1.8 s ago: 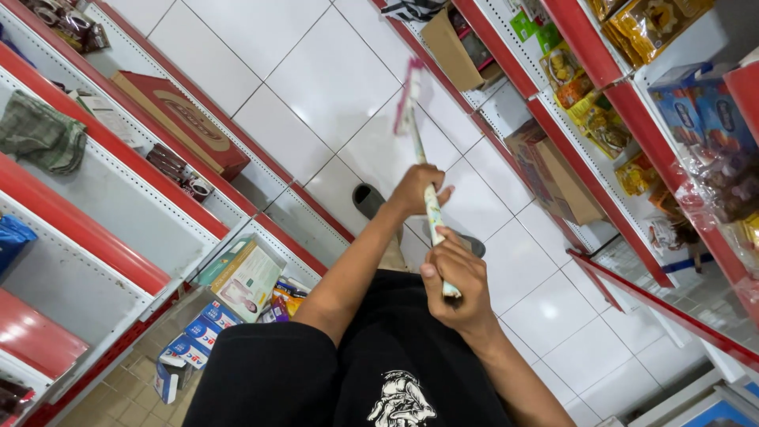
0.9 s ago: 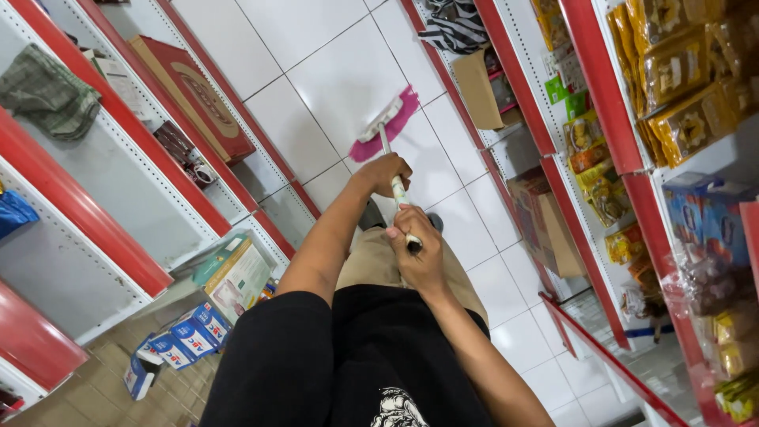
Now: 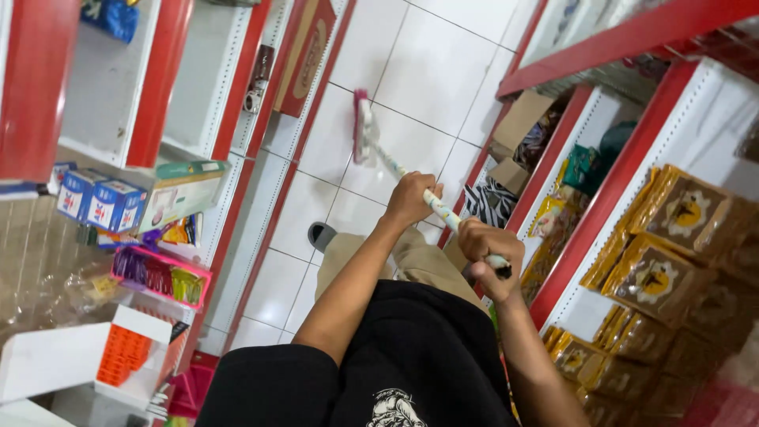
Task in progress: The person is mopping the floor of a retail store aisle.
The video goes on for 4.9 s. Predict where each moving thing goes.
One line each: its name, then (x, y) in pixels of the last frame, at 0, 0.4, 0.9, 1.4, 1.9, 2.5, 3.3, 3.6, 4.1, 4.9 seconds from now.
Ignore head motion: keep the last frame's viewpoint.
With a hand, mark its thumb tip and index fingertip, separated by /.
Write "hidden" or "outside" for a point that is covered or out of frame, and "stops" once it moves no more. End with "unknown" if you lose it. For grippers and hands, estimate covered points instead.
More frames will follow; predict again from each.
pink broom with patterned handle: (397, 172) (338, 211) (364, 134) (382, 96) (361, 174) (388, 32) outside (516, 4) (498, 10) outside
left hand: (442, 187)/(427, 195) (389, 196)/(382, 207) (401, 133)/(393, 147) (419, 119)/(407, 134) (400, 174)/(395, 184) (434, 56)/(430, 67) outside (491, 117)/(476, 100) (443, 89)/(445, 85) (497, 61)/(500, 65)
right hand: (470, 260)/(481, 265) (412, 187)/(435, 205) (397, 185)/(424, 187) (393, 206)/(413, 200) (415, 191)/(444, 187) (434, 57)/(467, 58) outside outside outside outside

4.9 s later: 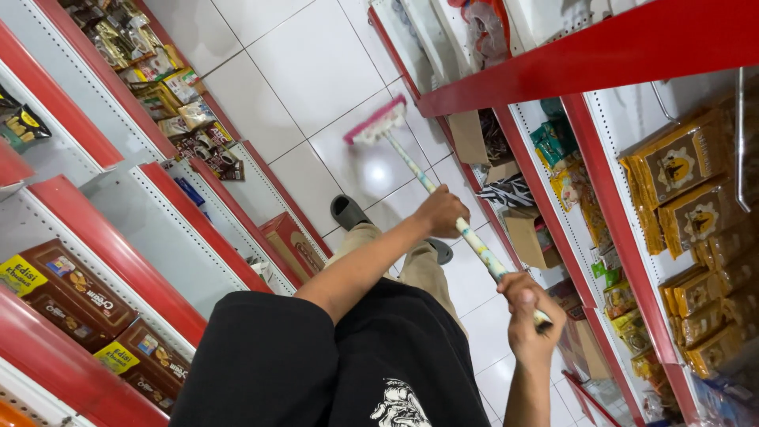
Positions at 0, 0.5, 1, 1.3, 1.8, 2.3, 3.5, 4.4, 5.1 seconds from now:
pink broom with patterned handle: (421, 176) (411, 203) (376, 127) (352, 88) (270, 115) (261, 111) outside outside outside
left hand: (457, 228)/(461, 228) (428, 246)/(422, 241) (400, 173)/(401, 172) (395, 138)/(394, 138) (356, 114)/(353, 115) (318, 86)/(317, 93) outside outside outside
right hand: (525, 291)/(512, 314) (425, 260)/(425, 276) (405, 194)/(407, 218) (420, 173)/(412, 196) (365, 82)/(398, 96) (292, 37)/(321, 14) outside outside outside

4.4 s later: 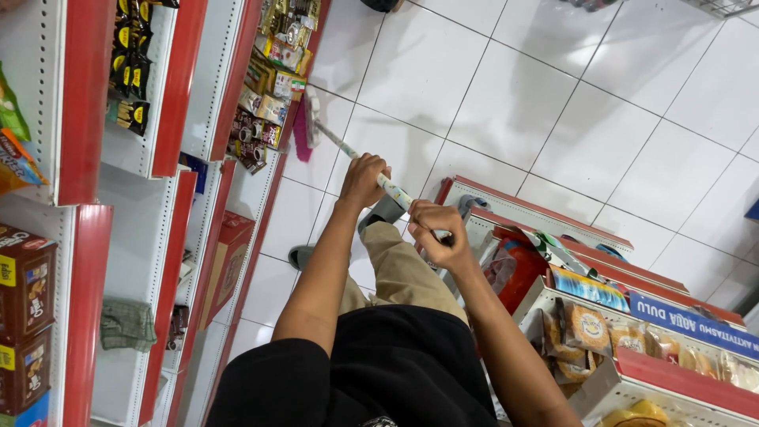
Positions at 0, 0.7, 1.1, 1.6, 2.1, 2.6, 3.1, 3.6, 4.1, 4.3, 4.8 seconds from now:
pink broom with patterned handle: (349, 151) (481, 153) (509, 106) (380, 12) (461, 18) outside outside (578, 4) outside outside outside
left hand: (388, 170)/(379, 179) (484, 173)/(468, 172) (533, 153)/(509, 157) (419, 71)/(406, 76) (463, 101)/(448, 99) (556, 89)/(537, 85) (506, 34)/(489, 33) (541, 77)/(522, 76) (607, 23)/(586, 14) outside outside
right hand: (413, 228)/(433, 241) (427, 219)/(436, 232) (526, 212)/(538, 245) (458, 61)/(485, 78) (471, 90)/(493, 112) (557, 11)/(571, 39) (581, 0)/(592, 32) outside/(564, 4) outside outside outside

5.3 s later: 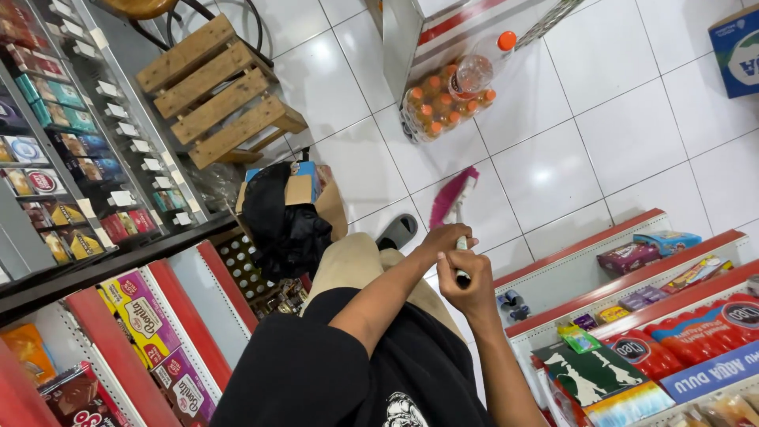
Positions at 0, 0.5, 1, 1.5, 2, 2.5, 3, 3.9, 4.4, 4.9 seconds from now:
pink broom with patterned handle: (459, 223) (384, 153) outside outside outside outside outside outside outside outside
left hand: (477, 242)/(466, 245) (435, 184)/(419, 188) outside outside outside outside outside outside outside outside
right hand: (442, 257)/(456, 275) (399, 201)/(426, 216) outside outside outside outside outside outside outside outside

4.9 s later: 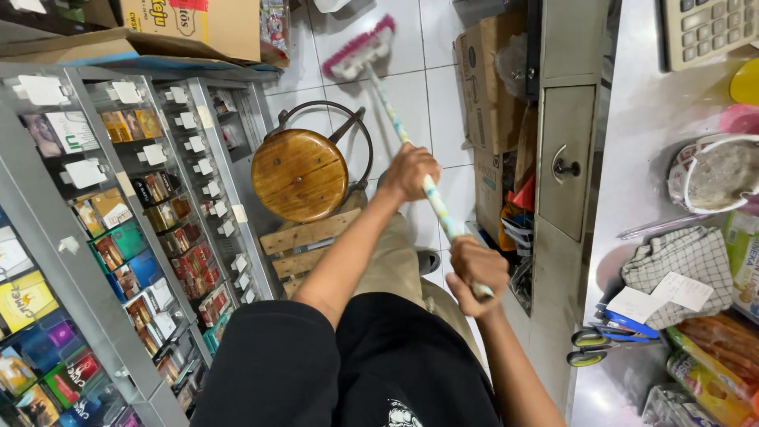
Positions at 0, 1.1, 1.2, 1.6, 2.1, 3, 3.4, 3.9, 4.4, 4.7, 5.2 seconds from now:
pink broom with patterned handle: (401, 133) (465, 234) (464, 243) (453, 239) (465, 225) (419, 226) (409, 214) (460, 262) (460, 193) (466, 240) (476, 235)
round wooden stool with metal legs: (301, 174) (301, 174) (301, 174) (301, 174) (307, 174) (263, 126) (235, 138) (244, 130) (263, 138) (286, 136) (311, 144)
left hand: (437, 171)/(428, 184) (483, 301)/(482, 296) (473, 310)/(471, 307) (459, 291)/(470, 277) (300, 204)/(308, 208) (257, 156)/(261, 139) (220, 152)/(230, 130) (241, 160)/(246, 140) (267, 172)/(269, 155) (288, 176)/(292, 162) (311, 176)/(312, 162)
right hand: (449, 273)/(469, 285) (568, 352)/(540, 327) (527, 302)/(515, 299) (457, 248)/(451, 250) (477, 259)/(477, 271) (447, 261)/(453, 264) (419, 224)/(428, 227) (491, 318)/(498, 313) (473, 231)/(476, 231) (486, 323)/(482, 298) (491, 302)/(490, 304)

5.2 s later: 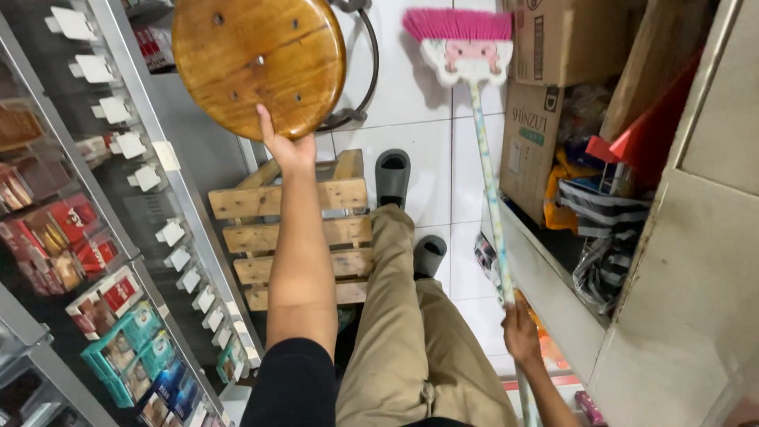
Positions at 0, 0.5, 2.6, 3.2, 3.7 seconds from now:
pink broom with patterned handle: (495, 213) (486, 252) (439, 349) (469, 331) (445, 295)
round wooden stool with metal legs: (261, 59) (256, 79) hidden hidden hidden
slatted wooden stool: (291, 246) (291, 246) outside (205, 347) (211, 359)
left hand: (257, 109)/(264, 90) (329, 241)/(306, 233) (345, 381)/(320, 323) (276, 322)/(209, 272) (296, 344)/(237, 301)
right hand: (511, 305)/(508, 307) (498, 309)/(501, 309) (456, 364)/(433, 337) (498, 377)/(495, 352) (466, 345)/(463, 322)

